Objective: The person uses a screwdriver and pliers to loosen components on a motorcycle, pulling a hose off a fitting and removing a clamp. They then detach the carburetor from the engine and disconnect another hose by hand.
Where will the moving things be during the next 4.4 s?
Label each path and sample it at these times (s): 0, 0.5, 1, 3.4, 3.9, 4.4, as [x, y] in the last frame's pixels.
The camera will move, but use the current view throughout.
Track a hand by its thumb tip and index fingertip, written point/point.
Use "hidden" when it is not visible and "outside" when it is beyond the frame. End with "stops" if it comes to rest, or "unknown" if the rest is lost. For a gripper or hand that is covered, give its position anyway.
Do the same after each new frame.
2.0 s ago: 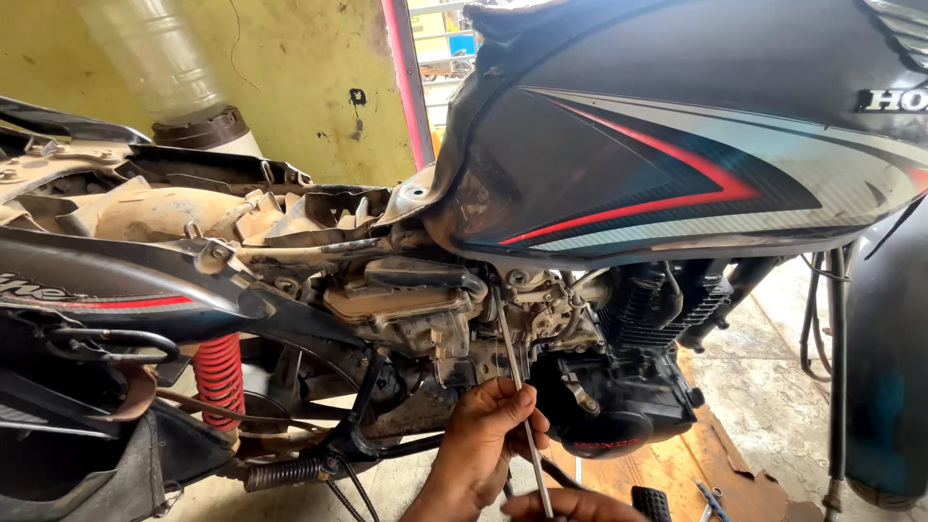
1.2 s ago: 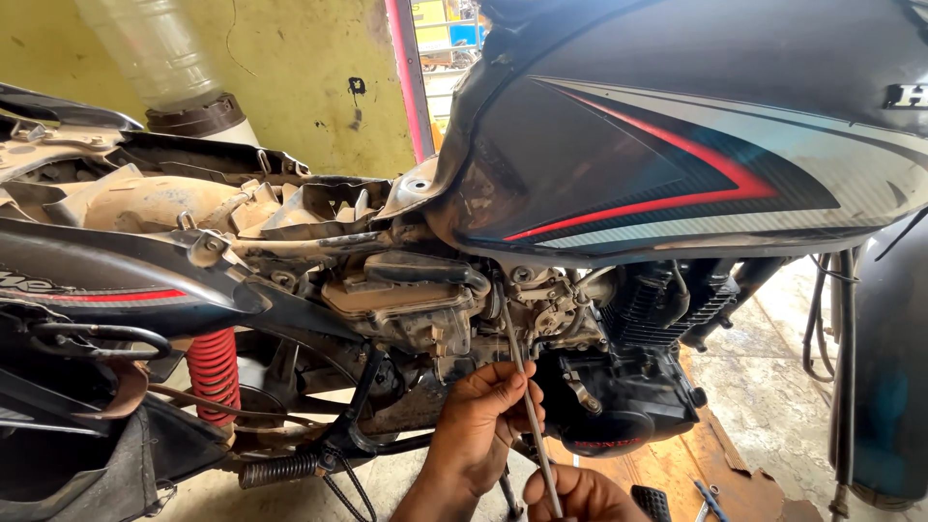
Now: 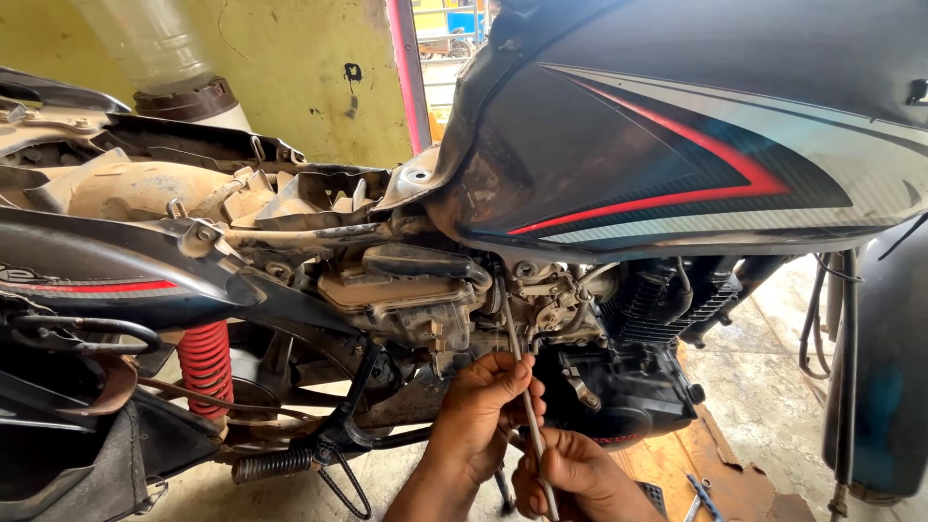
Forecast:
long screwdriver with maroon handle: [534, 426] [534, 424] [532, 422] [604, 472] [563, 463] [523, 455]
left hand: [524, 364]/[528, 365] [524, 365]/[535, 366] [518, 359]/[532, 349] [592, 380]/[579, 349] [517, 354]/[467, 317] [519, 382]/[491, 343]
right hand: [555, 452]/[529, 469] [550, 449]/[517, 453] [549, 451]/[524, 456] unknown

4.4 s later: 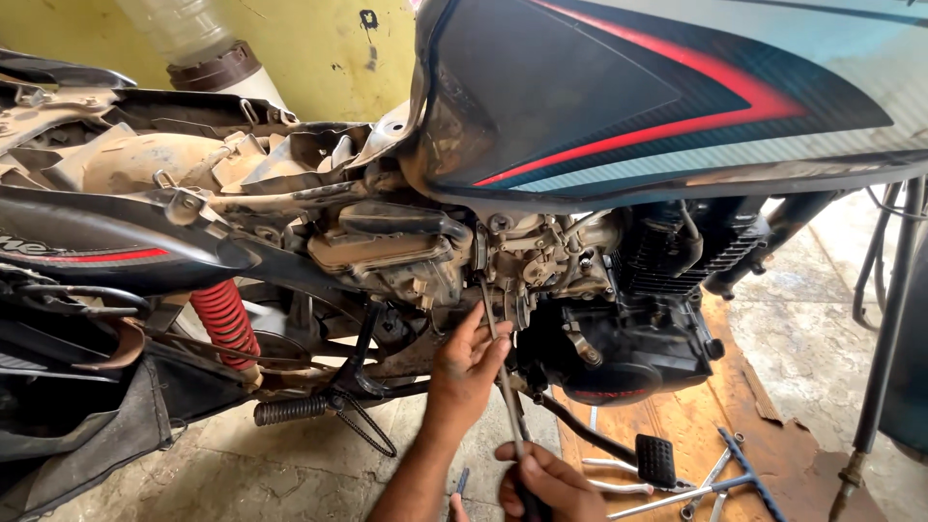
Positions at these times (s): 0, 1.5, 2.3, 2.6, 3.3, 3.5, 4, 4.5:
long screwdriver with maroon handle: [512, 410] [388, 362] [482, 479] [357, 423] [459, 427] [516, 426] [569, 401] [580, 389]
left hand: [505, 339]/[483, 302] [342, 399]/[318, 360] outside [383, 420]/[391, 411] [357, 360]/[390, 368] [451, 338]/[481, 346] [506, 285]/[448, 230] [502, 268]/[460, 224]
right hand: [523, 458]/[498, 455] [345, 369]/[330, 375] outside outside/[716, 521] [521, 501]/[510, 448] [548, 498]/[538, 449] [619, 477]/[578, 459] [621, 478]/[620, 445]

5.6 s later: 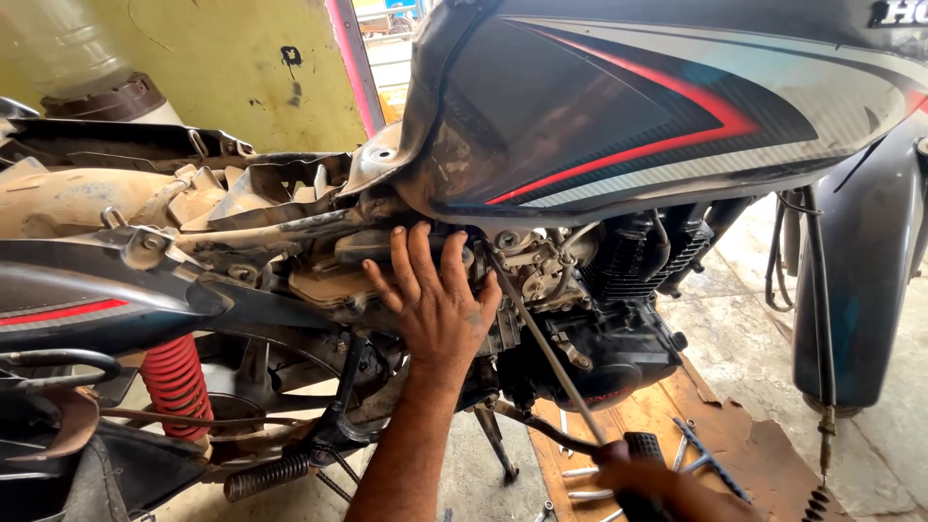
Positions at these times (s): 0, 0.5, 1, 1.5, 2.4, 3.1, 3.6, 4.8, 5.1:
long screwdriver with maroon handle: [574, 397] [590, 384] [562, 332] [668, 278] [683, 288] [661, 331] [660, 370] [637, 239] [704, 145]
left hand: [487, 269]/[454, 234] [488, 272]/[454, 236] [490, 271]/[459, 237] [492, 272]/[461, 234] [490, 268]/[456, 237] [599, 312]/[580, 266] [598, 282]/[575, 237] [598, 280]/[573, 244] [600, 279]/[566, 235]
right hand: [628, 472]/[631, 453] [661, 510]/[684, 487] [510, 350]/[508, 337] [811, 319]/[859, 300] [852, 314]/[843, 328] [750, 459]/[840, 441] [553, 342]/[580, 335] [539, 236]/[583, 240] [634, 143]/[661, 142]

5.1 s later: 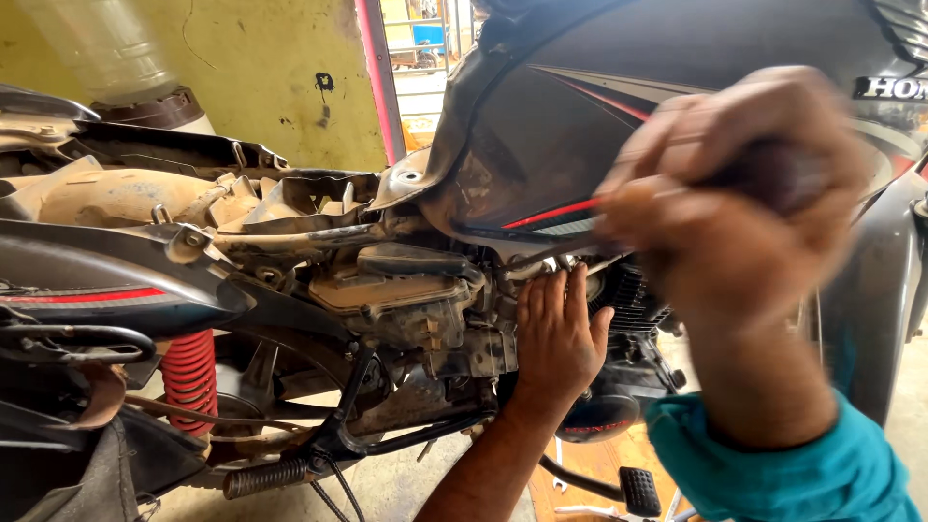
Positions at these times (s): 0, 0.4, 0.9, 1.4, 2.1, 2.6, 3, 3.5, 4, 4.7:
long screwdriver with maroon handle: [732, 186] [769, 238] [575, 173] [658, 288] [599, 312] [587, 294] [481, 157] [611, 243] [656, 253] [667, 247]
left hand: [609, 311]/[578, 265] [606, 311]/[574, 264] [594, 309]/[573, 286] [607, 316]/[572, 265] [599, 310]/[573, 265] [605, 315]/[574, 266] [604, 315]/[576, 282] [610, 318]/[570, 264] [608, 319]/[569, 264] [600, 319]/[569, 272]
right hand: [665, 178]/[692, 179] [661, 234]/[716, 210] [495, 187]/[525, 166] [829, 285]/[813, 305] [693, 402]/[750, 395] [677, 353]/[731, 346] [435, 188]/[458, 169] [720, 231]/[742, 230] [823, 206]/[801, 252] [817, 181]/[804, 218]

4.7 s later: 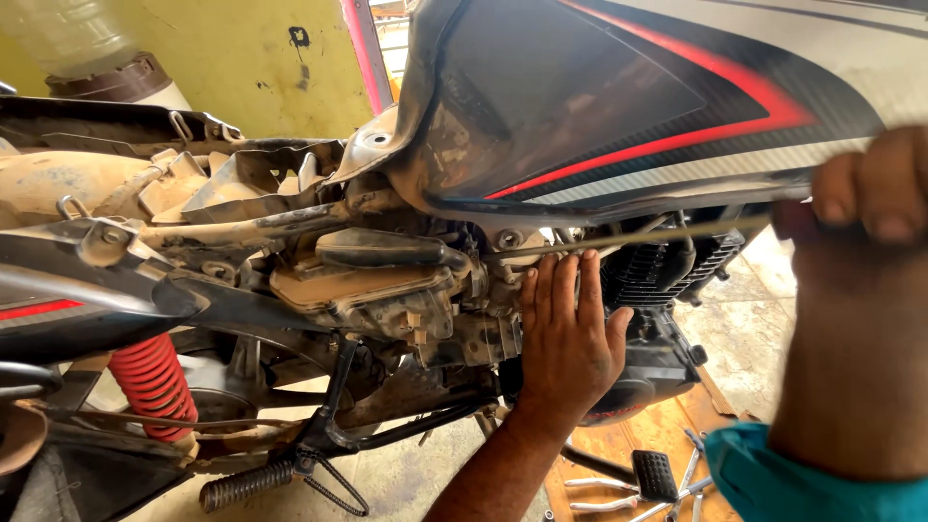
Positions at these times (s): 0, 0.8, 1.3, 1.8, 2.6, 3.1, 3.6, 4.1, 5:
long screwdriver with maroon handle: [718, 226] [734, 223] [743, 222] [755, 223] [847, 201] [825, 212] [828, 236] [852, 291] [726, 294]
left hand: [628, 310]/[588, 255] [634, 316]/[599, 259] [627, 304]/[600, 266] [610, 295]/[605, 268] [648, 356]/[616, 318] [593, 257]/[579, 250] [587, 281]/[583, 262] [549, 302]/[566, 292] [545, 321]/[572, 322]

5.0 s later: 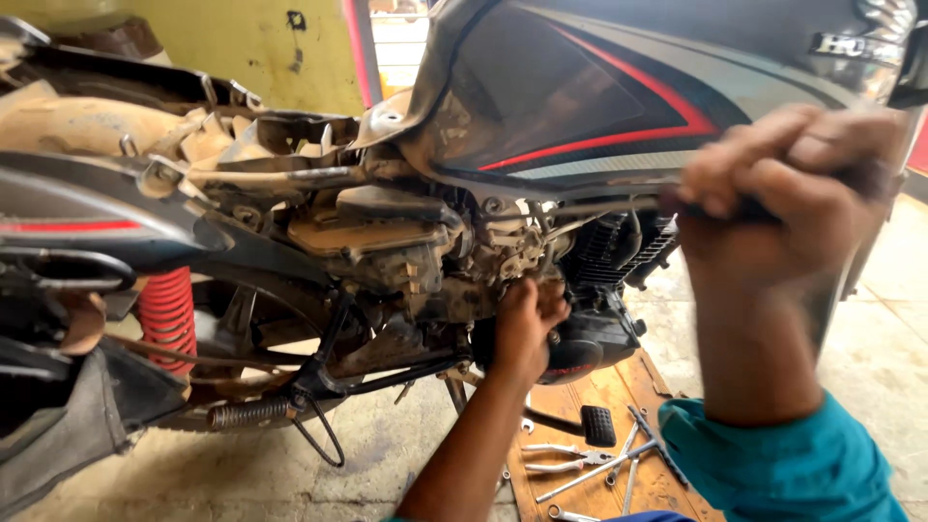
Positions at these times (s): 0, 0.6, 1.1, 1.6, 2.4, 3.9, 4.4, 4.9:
long screwdriver with maroon handle: [660, 202] hidden hidden hidden hidden outside hidden hidden
metal pliers: [573, 458] [573, 458] [573, 458] [573, 458] [573, 458] [573, 458] [530, 469] [545, 491]
left hand: [518, 279]/[540, 282] [513, 308]/[475, 273] [497, 290]/[474, 284] [502, 292]/[476, 286] [504, 305]/[480, 289] [500, 285]/[489, 274] [492, 294]/[471, 278] [494, 298]/[474, 279]
right hand: [808, 171]/[822, 167] [707, 521]/[690, 502] [557, 264]/[552, 248] [549, 258]/[531, 266] [562, 252]/[539, 263] [581, 440]/[575, 443] [508, 479]/[505, 467] [533, 513]/[527, 481]

